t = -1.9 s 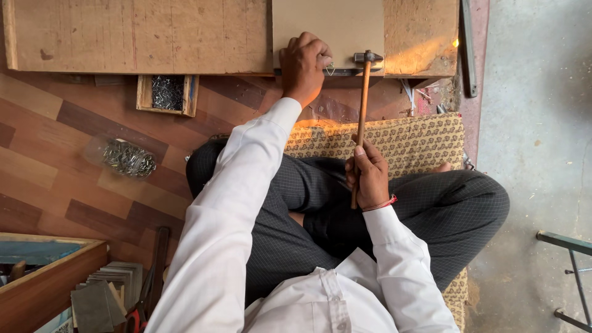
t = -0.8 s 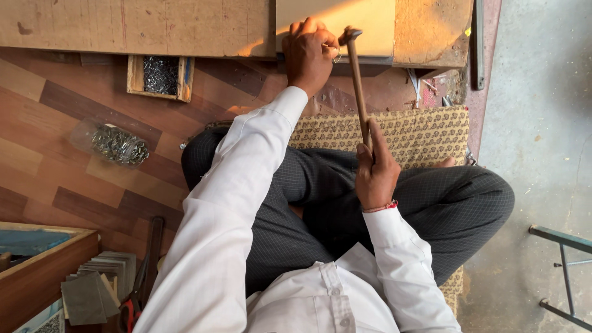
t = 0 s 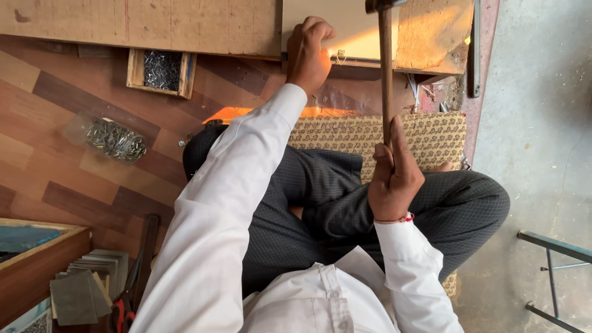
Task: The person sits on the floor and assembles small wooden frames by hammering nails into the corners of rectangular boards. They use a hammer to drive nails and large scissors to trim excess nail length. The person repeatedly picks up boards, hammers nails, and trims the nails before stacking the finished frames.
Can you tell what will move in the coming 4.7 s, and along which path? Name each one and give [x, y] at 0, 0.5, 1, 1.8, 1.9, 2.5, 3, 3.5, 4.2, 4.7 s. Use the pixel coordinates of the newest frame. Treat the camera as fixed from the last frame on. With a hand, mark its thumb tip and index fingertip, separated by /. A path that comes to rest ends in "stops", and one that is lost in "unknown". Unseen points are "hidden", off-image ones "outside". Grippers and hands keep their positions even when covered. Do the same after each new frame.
wooden-handled hammer: [387, 79] [360, 92] [384, 100] [377, 94] [393, 90] [358, 104] [401, 111] [406, 106] [400, 111] [356, 97]
rectangular wooden board: [339, 22] [341, 15] [339, 16] [340, 26] [339, 34] [340, 25] outside outside outside [355, 18]
small metal triangle hanger: [339, 56] [340, 63] [341, 69] [343, 66] [342, 65] [343, 68] hidden hidden hidden [327, 58]
left hand: [328, 47]/[332, 37] [323, 48]/[331, 33] [340, 63]/[342, 54] [331, 51]/[327, 63] [330, 51]/[326, 65] [331, 49]/[326, 67] [322, 53]/[330, 48] [297, 3]/outside [290, 23]/[281, 4] [316, 34]/[280, 7]
right hand: [385, 151]/[398, 127] [372, 146]/[378, 119] [373, 151]/[386, 132] [374, 158]/[385, 133] [375, 159]/[385, 134] [373, 161]/[379, 134] [379, 149]/[385, 131] [378, 139]/[394, 122] [374, 154]/[378, 140] [366, 154]/[374, 131]

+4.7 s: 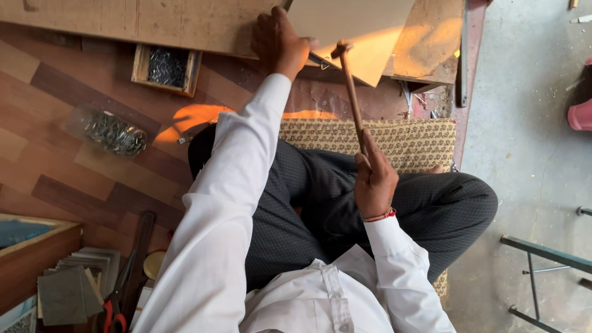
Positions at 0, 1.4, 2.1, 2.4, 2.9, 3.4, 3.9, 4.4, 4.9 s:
wooden-handled hammer: [353, 100] [362, 83] [344, 189] [341, 184] stops
rectangular wooden board: [352, 28] [354, 37] [355, 18] [372, 2] [379, 10] hidden hidden hidden hidden
small metal triangle hanger: [324, 65] [328, 67] [330, 66] [340, 67] hidden hidden hidden hidden hidden
left hand: [314, 42]/[281, 14] [302, 31]/[287, 14] [307, 25]/[295, 14] [313, 24]/[306, 3] outside [273, 2]/[291, 8] outside outside outside
right hand: [361, 156]/[370, 133] [367, 142]/[373, 118] [349, 220]/[348, 198] [398, 147]/[396, 130] [435, 49]/[432, 42] unknown

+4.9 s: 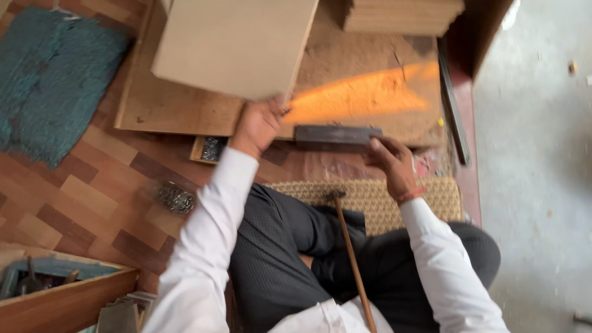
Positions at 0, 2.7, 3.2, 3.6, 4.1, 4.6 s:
rectangular wooden board: [236, 39] hidden hidden hidden [335, 98] [333, 90]
large metal scissors: hidden [365, 164] [375, 156] [368, 154] [366, 141] [351, 109]
right hand: [378, 142]/[373, 134] [348, 197]/[380, 160] [353, 195]/[385, 166] [347, 177]/[373, 164] [344, 163]/[376, 156] [324, 159]/[370, 126]

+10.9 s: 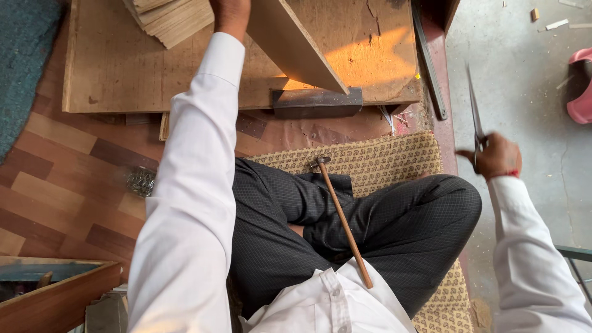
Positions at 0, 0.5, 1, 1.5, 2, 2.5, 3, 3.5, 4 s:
rectangular wooden board: hidden hidden [292, 27] [311, 69] [313, 78] [317, 84] stops
large metal scissors: [477, 125] [447, 162] [448, 168] stops
right hand: [453, 150]/[479, 142] [443, 176]/[447, 165] [457, 153]/[472, 144] [361, 121]/[373, 94] [359, 100]/[358, 94] [363, 105]/[369, 85] [351, 135]/[350, 128] [338, 142]/[339, 136] [321, 119]/[316, 123]

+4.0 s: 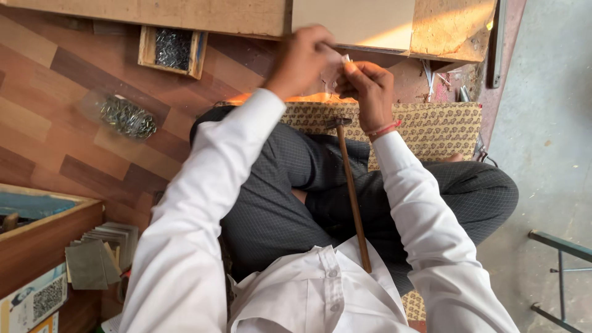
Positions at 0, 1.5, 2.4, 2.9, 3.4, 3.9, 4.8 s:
wooden-handled hammer: [352, 190] [352, 190] [352, 190] [352, 190] [351, 184] [381, 87] [390, 82]
rectangular wooden board: [353, 19] [353, 19] [353, 19] [353, 19] [353, 19] [363, 28] [364, 19]
small metal triangle hanger: [346, 59] [350, 44] [350, 44] [348, 43] [351, 49] stops
left hand: [331, 50]/[329, 46] [327, 28]/[327, 28] [349, 36]/[349, 38] stops
right hand: [350, 65]/[342, 68] [353, 46]/[340, 58] [352, 46]/[341, 59] [351, 50]/[342, 56] [336, 181]/[349, 156] [369, 138]/[375, 123] [378, 138]/[380, 124]

